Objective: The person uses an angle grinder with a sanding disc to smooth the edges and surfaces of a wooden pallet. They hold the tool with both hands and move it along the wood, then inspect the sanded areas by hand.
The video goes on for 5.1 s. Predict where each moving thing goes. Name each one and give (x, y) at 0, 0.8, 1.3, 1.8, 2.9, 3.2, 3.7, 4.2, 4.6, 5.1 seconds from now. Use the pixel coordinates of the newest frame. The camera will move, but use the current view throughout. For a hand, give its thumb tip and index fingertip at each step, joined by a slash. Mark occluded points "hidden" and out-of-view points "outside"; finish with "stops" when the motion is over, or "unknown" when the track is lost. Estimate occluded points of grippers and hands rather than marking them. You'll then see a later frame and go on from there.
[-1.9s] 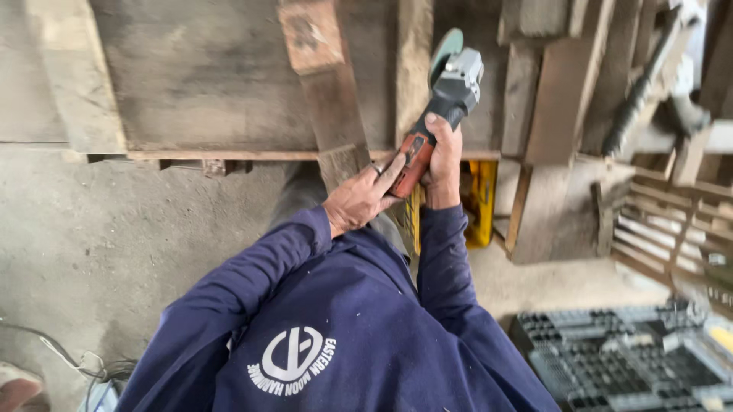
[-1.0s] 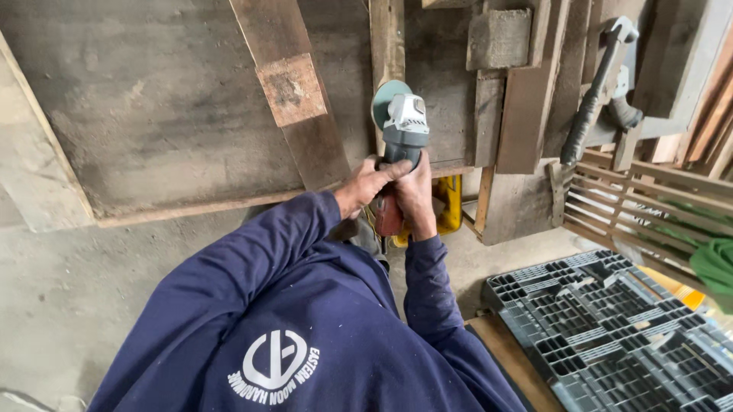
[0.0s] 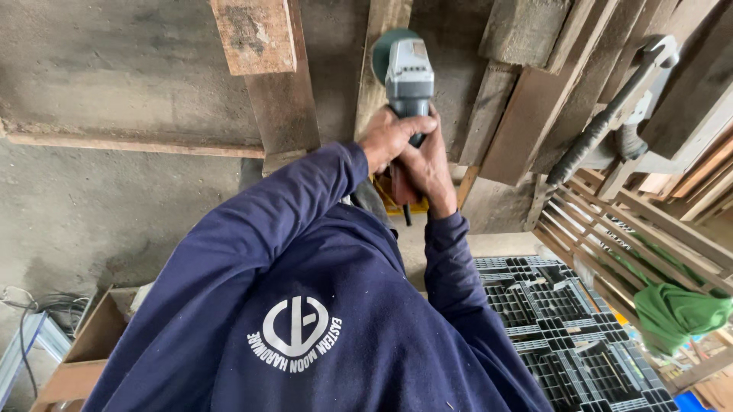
angle grinder with sanding disc: (408, 109) (419, 67) (420, 77) (448, 93) (442, 104) stops
dark brown pallet plank with blocks: (266, 55) (266, 55) (266, 55) (279, 24) (61, 207) (46, 251) (42, 195) (66, 117) (61, 112) (104, 102)
left hand: (430, 122)/(429, 118) (443, 82)/(441, 81) (435, 93)/(412, 88) (310, 8)/outside (58, 273)/outside (29, 271)/outside (52, 215)/(51, 196) (73, 131)/(94, 110) (78, 123)/(97, 115) (81, 107)/(98, 101)
right hand: (392, 138)/(422, 100) (402, 99)/(430, 60) (410, 106)/(430, 72) (427, 115)/(454, 87) (245, 236)/(249, 216) (201, 263)/(206, 250) (131, 246)/(126, 207) (140, 165)/(107, 136) (164, 151)/(132, 122) (177, 127)/(187, 109)

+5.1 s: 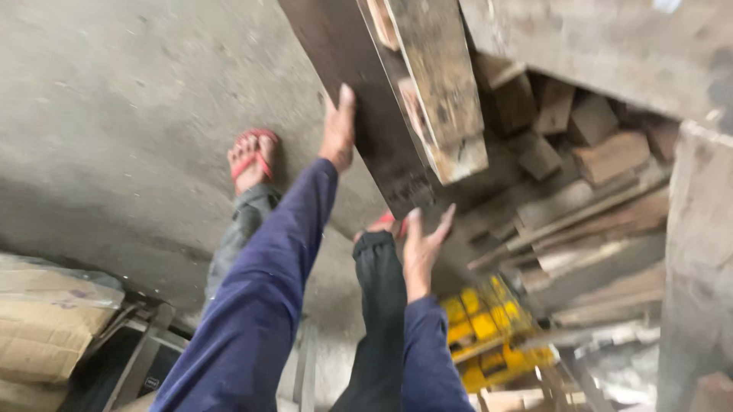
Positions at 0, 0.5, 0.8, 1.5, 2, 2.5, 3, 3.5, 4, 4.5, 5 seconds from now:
dark brown pallet plank with blocks: (357, 97) (362, 106) (350, 73) (341, 61) (303, 21) stops
left hand: (346, 87)/(339, 78) (334, 85)/(339, 76) (333, 66)/(332, 69) (334, 60)/(326, 50) (400, 285)/(402, 252) unknown
right hand: (416, 216)/(440, 206) (438, 194)/(419, 183) (435, 184)/(416, 175) (428, 182)/(410, 183) (411, 281)/(389, 248) outside outside outside outside outside outside

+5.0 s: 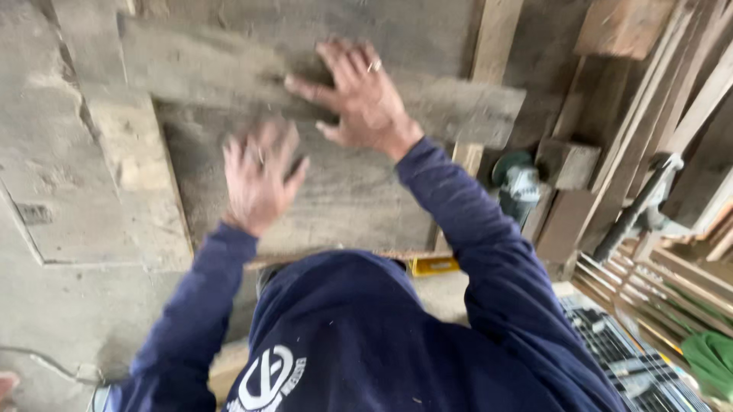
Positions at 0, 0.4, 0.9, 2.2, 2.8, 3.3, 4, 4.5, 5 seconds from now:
grey pallet plank with three blocks: (321, 80) (334, 84) (377, 16) (335, 153) (333, 177) (312, 170) (305, 157) (314, 159) (321, 162)
left hand: (312, 164)/(301, 130) (301, 87)/(313, 37) outside (291, 213)/(275, 201) (293, 217)/(286, 203) (210, 270)/(168, 278) (225, 277)/(194, 279) (220, 278)/(210, 272) (205, 304)/(199, 271)
right hand: (321, 126)/(287, 73) (352, 169)/(356, 153) (331, 66)/(401, 31) (318, 232)/(335, 181) (311, 253)/(352, 201) (331, 203)/(339, 178) (341, 170)/(348, 158) (322, 216)/(315, 182) (321, 203)/(322, 173)

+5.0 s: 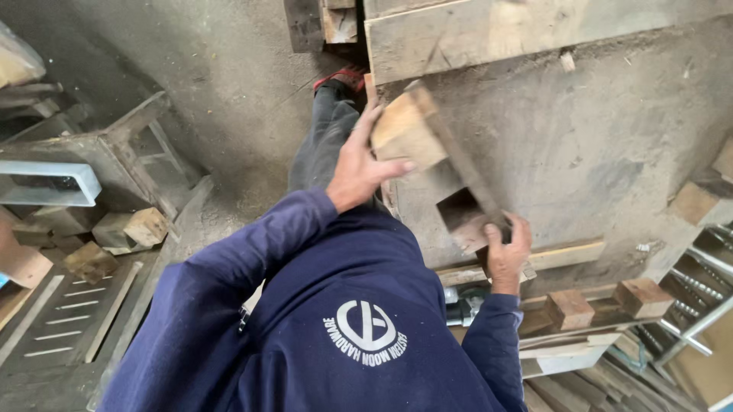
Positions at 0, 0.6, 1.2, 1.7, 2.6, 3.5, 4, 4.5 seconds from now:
grey pallet plank with three blocks: (464, 177) (487, 169) (497, 180) (494, 179) (492, 183) (494, 178) (507, 197) (518, 198)
left hand: (408, 167)/(381, 110) (434, 140)/(415, 81) (436, 148)/(414, 94) (428, 152)/(413, 102) (427, 122)/(421, 87) (497, 265)/(556, 248) (507, 261)/(559, 253) (507, 263)/(563, 252)
right hand: (486, 223)/(504, 212) (499, 242)/(518, 214) (531, 241)/(534, 215) (529, 233)/(530, 208) (518, 228)/(524, 207) (486, 275)/(510, 284) (515, 274)/(524, 270) (529, 276)/(530, 269)

